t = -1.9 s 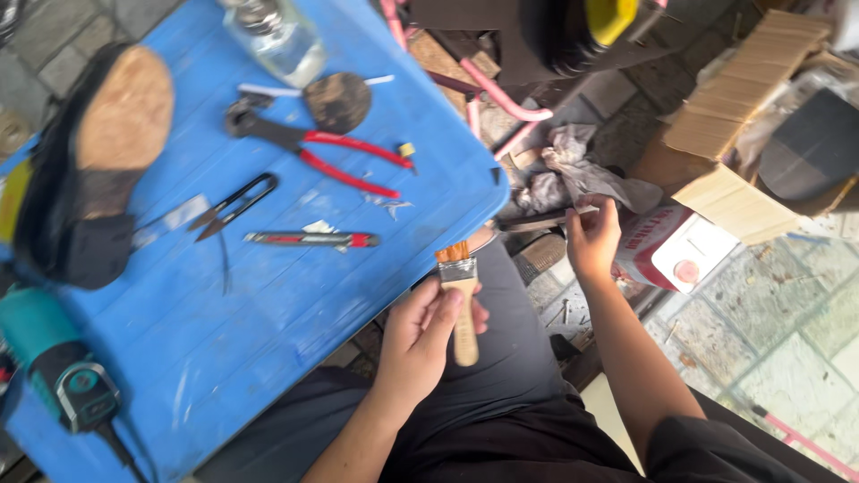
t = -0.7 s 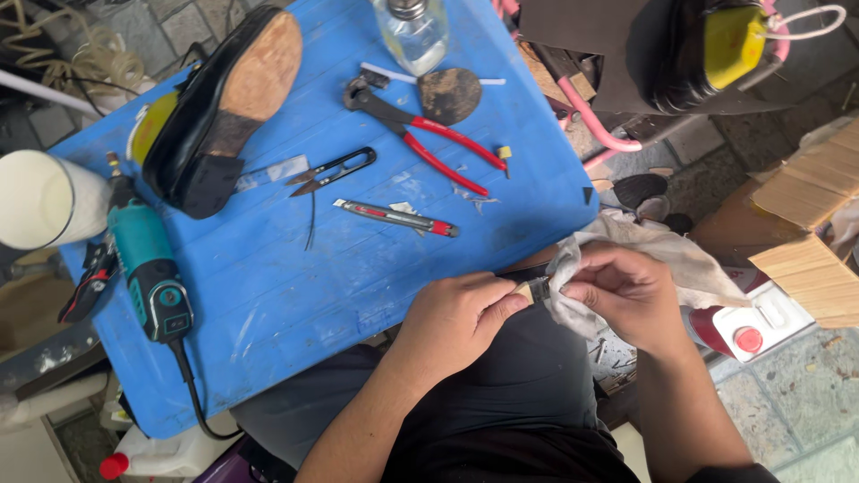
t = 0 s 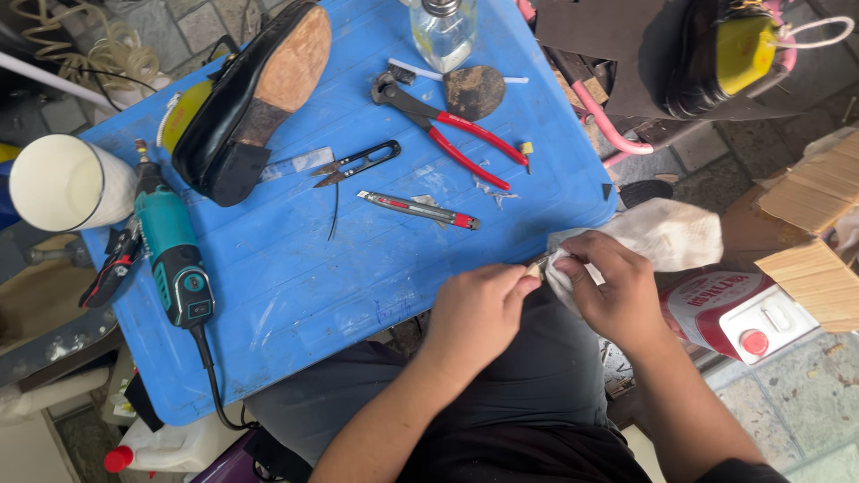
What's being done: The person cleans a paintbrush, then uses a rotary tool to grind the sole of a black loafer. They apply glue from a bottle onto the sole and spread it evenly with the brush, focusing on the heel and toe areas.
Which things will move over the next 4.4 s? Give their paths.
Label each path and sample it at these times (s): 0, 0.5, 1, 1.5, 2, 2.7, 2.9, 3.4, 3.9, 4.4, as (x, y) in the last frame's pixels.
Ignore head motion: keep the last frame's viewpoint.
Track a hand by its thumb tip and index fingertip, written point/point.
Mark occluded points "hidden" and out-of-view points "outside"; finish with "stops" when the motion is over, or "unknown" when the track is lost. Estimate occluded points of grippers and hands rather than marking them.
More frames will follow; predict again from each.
wooden-handled paintbrush: (532, 271) (547, 305) (547, 280) (531, 273) (515, 275) (543, 274) (543, 276) (466, 273) (392, 299) (361, 150)
stained white rag: (642, 241) (595, 270) (588, 257) (597, 271) (597, 256) (582, 288) (584, 276) (640, 243) (566, 257) (566, 257)
left hand: (538, 283)/(529, 280) (548, 306)/(544, 312) (550, 290)/(545, 286) (526, 280)/(530, 277) (516, 282)/(512, 278) (532, 284)/(556, 285) (529, 286)/(555, 288) (464, 289)/(468, 261) (400, 306)/(392, 288) (323, 205)/(275, 191)
right hand: (565, 266)/(569, 256) (581, 276)/(574, 280) (587, 250)/(601, 252) (634, 237)/(635, 238) (549, 260)/(552, 252) (593, 236)/(580, 237) (609, 223)/(596, 226) (705, 206)/(705, 178) (417, 265)/(412, 246) (348, 159)/(348, 131)

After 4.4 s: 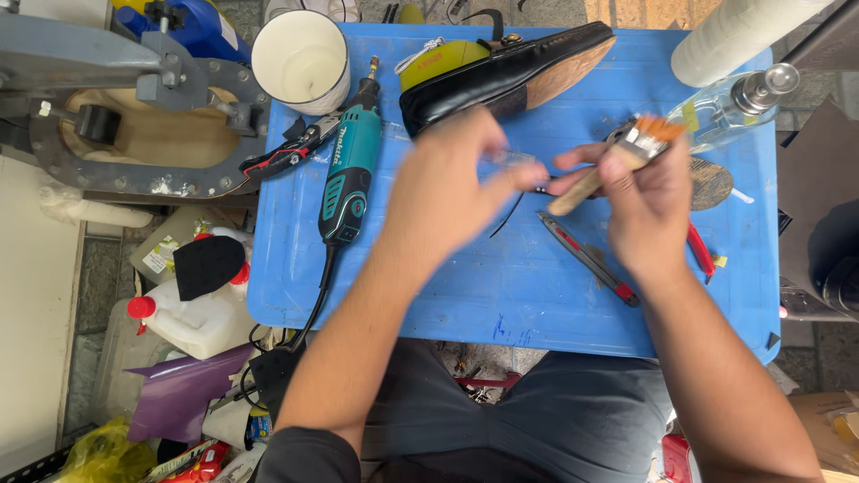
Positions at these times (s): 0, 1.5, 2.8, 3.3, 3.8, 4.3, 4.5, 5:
wooden-handled paintbrush: (612, 165) (622, 204) (554, 273) (628, 261) (603, 233) (618, 225) (626, 222) (626, 222)
black loafer with yellow last and tan sole: (499, 78) (469, 220) (463, 228) (465, 230) (465, 231) (459, 239) stops
teal rotary tool: (352, 164) (352, 164) (352, 164) (352, 164) (352, 164) (352, 164) (349, 152) (356, 204)
red and grey utility knife: (589, 258) (589, 258) (589, 258) (589, 258) (580, 249) (599, 226) (609, 226) (609, 226)
left hand: (531, 186)/(499, 149) (479, 263)/(456, 184) (480, 269)/(461, 196) (483, 273)/(464, 199) (485, 275)/(465, 198) (450, 242)/(419, 188) (373, 198)/(319, 170) (332, 261)/(357, 242)
right hand: (601, 166)/(607, 141) (642, 199)/(669, 199) (539, 278)/(549, 264) (604, 252)/(614, 240) (582, 266)/(585, 240) (604, 252)/(607, 238) (600, 257)/(601, 249) (547, 289)/(545, 269)

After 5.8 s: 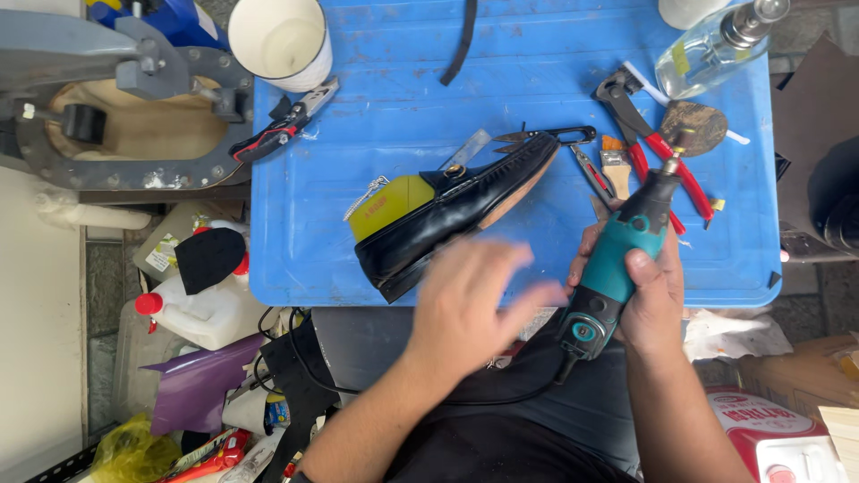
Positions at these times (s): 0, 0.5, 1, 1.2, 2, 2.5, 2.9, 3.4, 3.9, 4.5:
black loafer with yellow last and tan sole: (450, 215) (461, 262) (472, 274) (472, 273) (467, 274) stops
teal rotary tool: (623, 260) (626, 319) (587, 337) (589, 333) (583, 334) (567, 340) (562, 344) (572, 337) (570, 337) (552, 349)
left hand: (556, 313)/(523, 253) (506, 302)/(484, 228) (517, 315)/(493, 241) (519, 317)/(490, 240) (516, 316)/(487, 239) stops
right hand: (637, 254)/(623, 204) (610, 331)/(635, 270) (565, 345)/(598, 289) (566, 341)/(597, 286) (556, 343)/(588, 285) (542, 353)/(576, 292) (540, 356)/(572, 294) (541, 351)/(576, 290) (539, 350)/(574, 288) (529, 361)/(562, 297)

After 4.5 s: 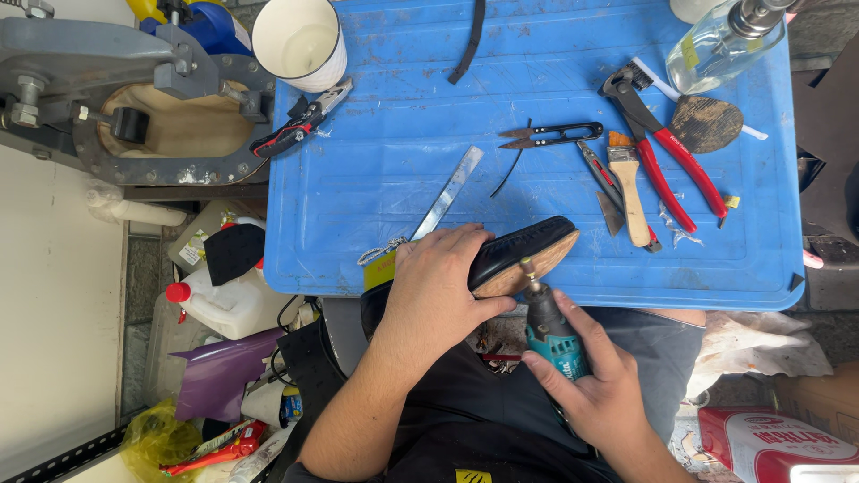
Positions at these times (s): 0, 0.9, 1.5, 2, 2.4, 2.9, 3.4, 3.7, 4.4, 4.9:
black loafer with yellow last and tan sole: (471, 272) (470, 271) (470, 224) (457, 237) (475, 230) stops
teal rotary tool: (554, 346) (592, 339) (625, 316) (639, 283) (654, 277) (540, 289) (342, 174) (342, 144) (353, 152) (353, 152)
white glue squeeze bottle: (693, 8) (693, 8) (693, 8) (693, 8) (693, 8) (693, 8) (693, 8) (693, 8) outside outside
left hand: (516, 311)/(485, 236) (515, 313)/(484, 236) (514, 257)/(506, 181) (555, 228)/(536, 216) (533, 333)/(506, 301) (462, 373)/(447, 313) (346, 246)/(297, 188) (345, 196)/(301, 143) (338, 211)/(301, 167) (341, 288)/(308, 248)
right hand: (532, 359)/(567, 295) (568, 344)/(603, 283) (632, 310)/(635, 250) (679, 272)/(647, 215) (705, 282)/(659, 227) (578, 296)/(547, 233) (617, 213)/(615, 195) outside outside (551, 8)/outside

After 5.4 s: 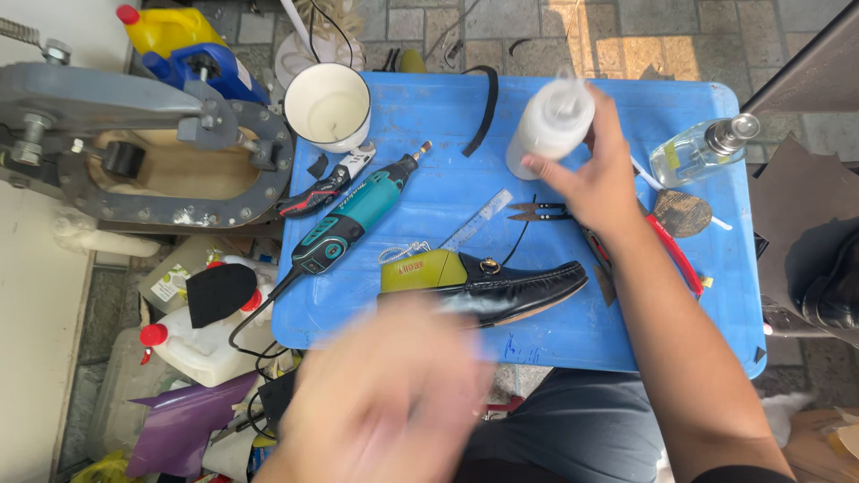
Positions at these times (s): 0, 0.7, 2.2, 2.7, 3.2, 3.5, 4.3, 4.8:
white glue squeeze bottle: (550, 129) (572, 180) (503, 432) (599, 416) (628, 410) (627, 409) (653, 411) (619, 422)
left hand: (479, 310)/(464, 272) (557, 133)/(545, 124) (482, 380)/(483, 367) (507, 353)/(513, 341) (618, 379)/(613, 365) (610, 373)/(598, 365) (481, 375)/(467, 371) (603, 396)/(610, 379)
right hand: (523, 165)/(569, 91) (540, 211)/(583, 139) (494, 435)/(527, 359) (555, 424)/(609, 353) (570, 412)/(635, 363) (571, 412)/(634, 361) (596, 407)/(667, 362) (564, 426)/(628, 376)

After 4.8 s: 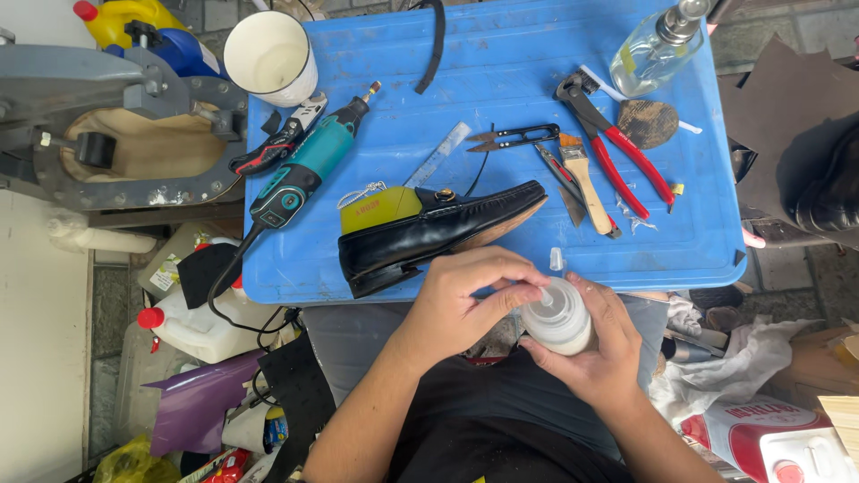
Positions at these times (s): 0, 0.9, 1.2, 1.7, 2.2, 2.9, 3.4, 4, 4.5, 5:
black loafer with yellow last and tan sole: (432, 233) (432, 233) (432, 233) (432, 233) (432, 233) (432, 233) (432, 233) (427, 250) (437, 256) (470, 316)
white glue squeeze bottle: (558, 318) (562, 307) (557, 308) (619, 276) (689, 210) (684, 205) (683, 204) (672, 204) (659, 196) (659, 204)
left hand: (536, 292)/(540, 273) (512, 246)/(509, 259) (574, 313)/(548, 276) (557, 327)/(538, 278) (468, 239)/(457, 227) (466, 242)/(461, 224) (465, 257)/(440, 209) (443, 281)/(415, 207) (452, 278)/(419, 201) (491, 341)/(440, 279)
right hand: (522, 341)/(574, 279) (528, 330)/(578, 268) (531, 333)/(582, 279) (704, 285)/(622, 235) (763, 236)/(688, 184) (760, 227)/(685, 181) (754, 230)/(679, 183) (691, 220)/(649, 174) (699, 212)/(645, 161) (693, 229)/(641, 178)

